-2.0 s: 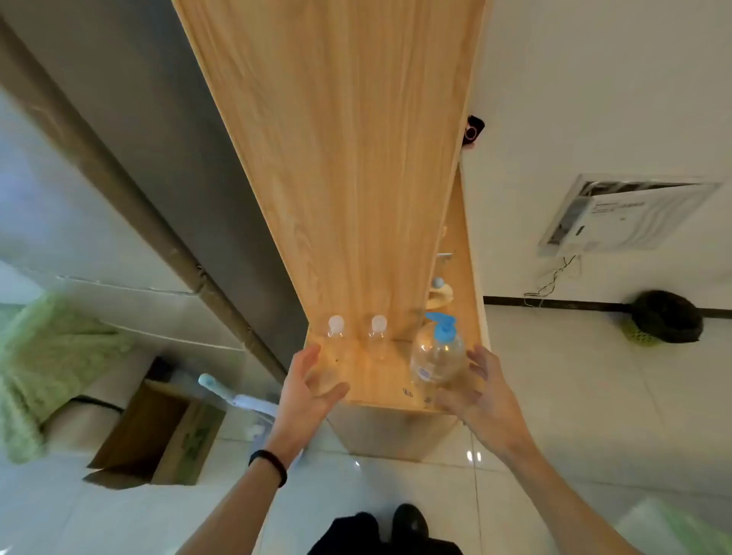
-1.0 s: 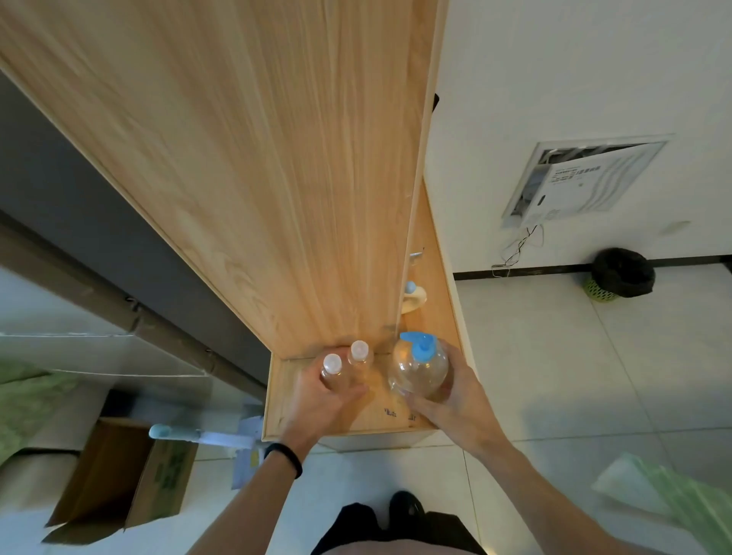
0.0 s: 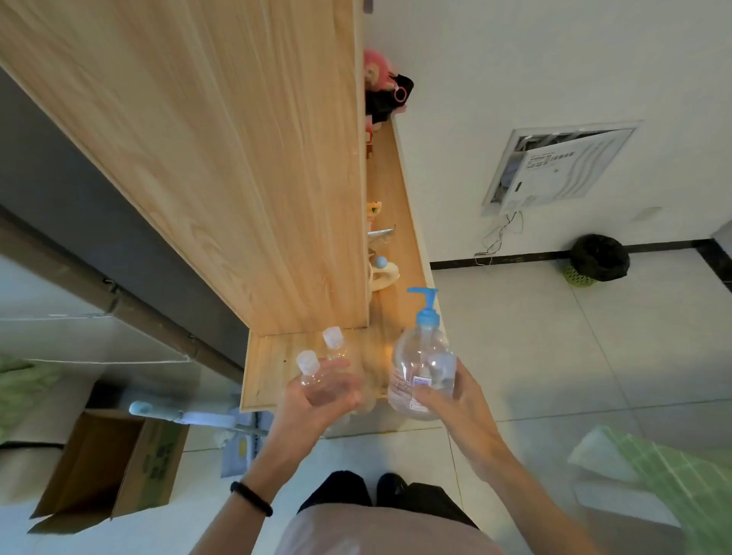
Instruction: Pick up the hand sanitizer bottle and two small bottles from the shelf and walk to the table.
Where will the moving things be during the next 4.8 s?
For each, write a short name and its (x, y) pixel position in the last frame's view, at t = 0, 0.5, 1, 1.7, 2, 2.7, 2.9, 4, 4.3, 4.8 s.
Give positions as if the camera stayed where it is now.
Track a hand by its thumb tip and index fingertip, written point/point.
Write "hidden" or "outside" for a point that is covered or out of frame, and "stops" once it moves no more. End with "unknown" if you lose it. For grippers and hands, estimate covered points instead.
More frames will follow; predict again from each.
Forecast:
hand sanitizer bottle with blue pump: (422, 366) (464, 476) outside hidden hidden hidden hidden hidden hidden hidden
small clear plastic bottle: (317, 387) (349, 434) (292, 523) outside hidden hidden hidden hidden hidden hidden
small clear plastic bottle: (344, 366) (383, 431) (326, 539) outside hidden hidden hidden hidden hidden hidden
small translucent white bottle cap: (308, 362) (349, 399) (310, 480) outside hidden hidden hidden hidden hidden hidden
small translucent white bottle cap: (333, 336) (384, 389) (345, 489) outside hidden hidden hidden hidden hidden hidden
left hand: (360, 397)/(355, 376) (387, 473)/(390, 436) outside/(329, 539) outside unknown
right hand: (409, 391)/(416, 357) (438, 485)/(468, 436) outside unknown

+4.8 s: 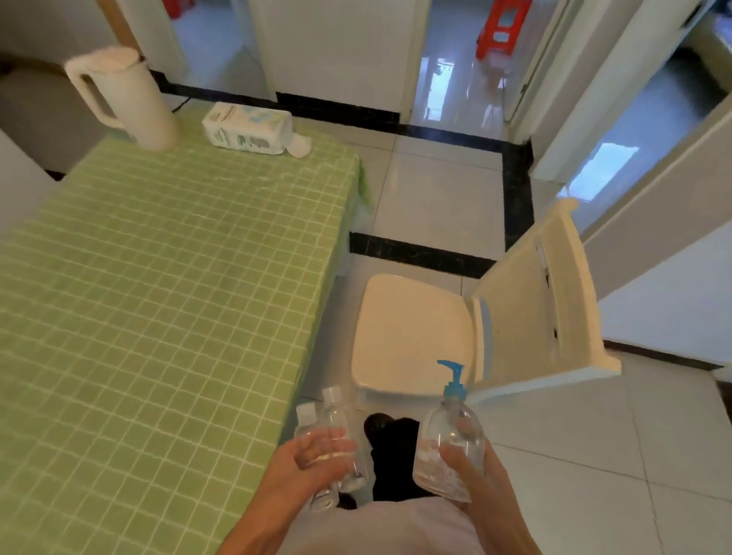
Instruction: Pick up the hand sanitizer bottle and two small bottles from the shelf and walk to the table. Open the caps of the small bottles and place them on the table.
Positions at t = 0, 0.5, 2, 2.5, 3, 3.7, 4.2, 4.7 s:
hand sanitizer bottle with blue pump: (450, 441) (377, 317) (259, 222) (251, 181) (255, 189) (259, 191) (257, 191) (267, 178)
small clear plastic bottle: (315, 455) (265, 417) (229, 303) (228, 241) (228, 237) (228, 237) (230, 239) (258, 234)
small clear plastic bottle: (343, 439) (281, 385) (227, 278) (231, 218) (239, 218) stops
small translucent white bottle cap: (307, 413) (245, 404) (215, 301) (222, 240) (216, 234) (214, 231) (216, 232) (255, 217)
small translucent white bottle cap: (333, 396) (256, 361) (207, 267) (221, 209) (230, 209) stops
left hand: (354, 477)/(345, 443) (309, 416)/(296, 399) (257, 286)/(238, 290) (249, 235)/(229, 229) (250, 234)/(231, 225) (250, 234)/(230, 225) (249, 242)/(218, 234) (272, 235)/(252, 229)
right hand: (428, 441)/(447, 405) (372, 333)/(370, 310) (265, 232)/(255, 224) (262, 201)/(248, 186) (264, 211)/(246, 185) (264, 212)/(248, 188) (266, 206)/(244, 177) (276, 202)/(265, 202)

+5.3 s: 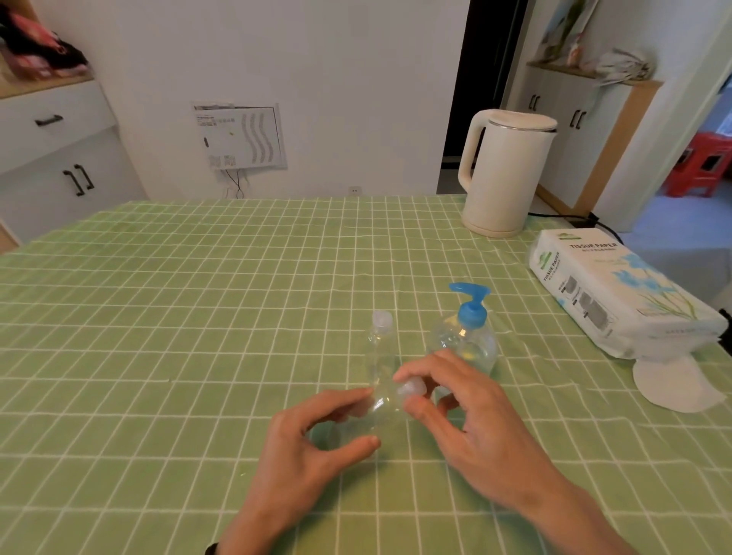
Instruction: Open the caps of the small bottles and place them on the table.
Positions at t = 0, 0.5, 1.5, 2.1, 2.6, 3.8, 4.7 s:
small clear plastic bottle: (371, 413) (369, 416) (255, 342) (258, 355) stops
small clear plastic bottle: (382, 348) (382, 348) (382, 348) (382, 348) (382, 348) (349, 422) (335, 416)
small translucent white bottle cap: (412, 390) (412, 391) hidden (533, 387) hidden (531, 389) (531, 389)
small translucent white bottle cap: (382, 319) (382, 319) (382, 319) (382, 319) (382, 319) (398, 397) (437, 382)
left hand: (381, 448)/(371, 385) (376, 449)/(369, 388) (262, 369)/(262, 341) (274, 381)/(246, 335) (396, 371)/(357, 326) (372, 445)/(361, 394) (355, 443)/(344, 392)
right hand: (400, 399)/(393, 383) (417, 400)/(410, 352) (513, 390)/(530, 385) (509, 399)/(531, 362) (503, 368)/(504, 371) (387, 397)/(386, 357) (427, 393)/(416, 379)

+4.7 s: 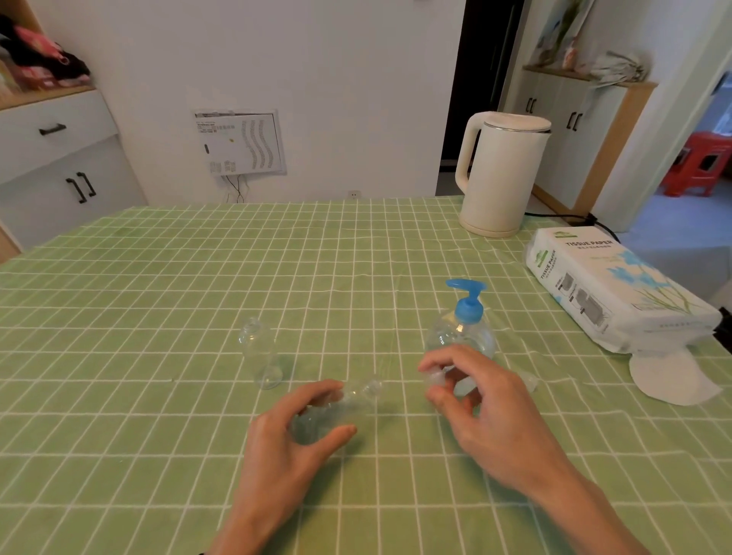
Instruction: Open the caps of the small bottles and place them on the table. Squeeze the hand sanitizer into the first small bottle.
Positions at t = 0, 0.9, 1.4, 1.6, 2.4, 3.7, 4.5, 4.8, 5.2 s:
hand sanitizer bottle with blue pump: (462, 335) (462, 335) (462, 335) (461, 344) (442, 384) stops
small clear plastic bottle: (335, 411) (332, 392) (354, 360) (354, 362) (367, 346) (379, 349) stops
small translucent white bottle cap: (435, 375) (549, 396) (546, 399) (546, 399) hidden hidden hidden hidden hidden
left hand: (355, 437)/(344, 388) (359, 424)/(343, 379) (381, 382)/(359, 348) (382, 385)/(361, 351) (390, 362)/(373, 319) (402, 364)/(391, 320) (404, 366)/(393, 317) (405, 362)/(394, 311) (405, 366)/(395, 317)
right hand: (425, 387)/(414, 373) (531, 410)/(553, 394) (486, 247)/(441, 288) (466, 260)/(434, 320) (432, 240)/(410, 285) (421, 271)/(407, 306) (424, 266)/(411, 296) (430, 245)/(420, 274) (428, 262)/(414, 292)

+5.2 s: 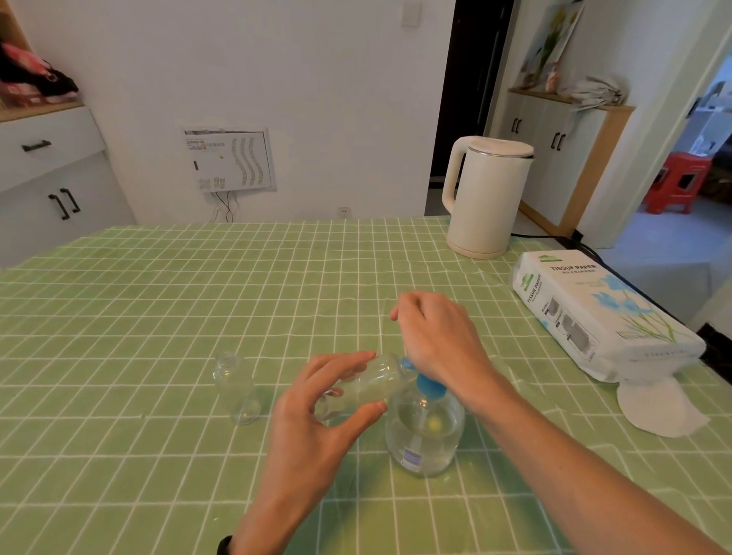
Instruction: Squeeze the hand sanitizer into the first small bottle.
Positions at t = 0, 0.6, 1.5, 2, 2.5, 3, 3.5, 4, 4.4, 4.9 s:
right hand: (410, 293)/(397, 322) (408, 290)/(399, 316) (419, 289)/(407, 311) (415, 294)/(402, 319) (413, 295)/(400, 320) (413, 283)/(401, 311) (412, 297)/(401, 327) (410, 291)/(408, 324) (407, 300)/(406, 335) (407, 297)/(405, 333)

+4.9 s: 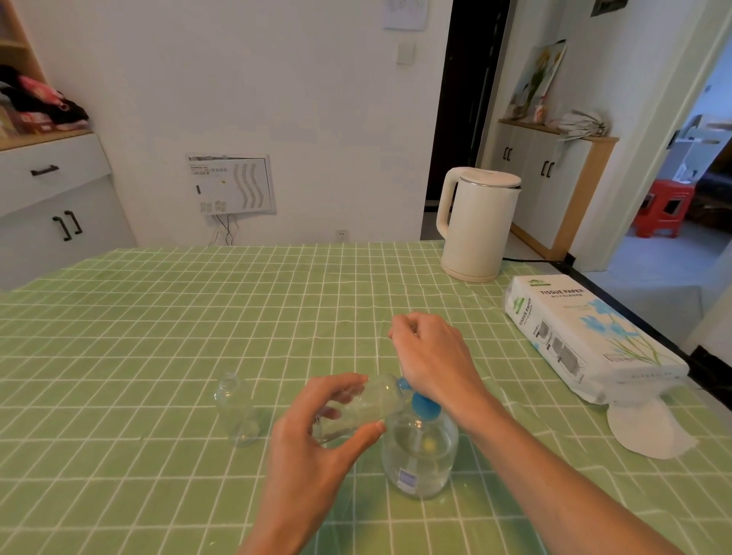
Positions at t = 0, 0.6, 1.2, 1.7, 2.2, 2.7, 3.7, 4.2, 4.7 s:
left hand: (386, 434)/(368, 384) (386, 430)/(369, 382) (387, 434)/(369, 386) (387, 434)/(371, 383) (385, 435)/(371, 385) (383, 433)/(367, 387) (380, 430)/(374, 377) (381, 427)/(381, 372) (382, 428)/(382, 373)

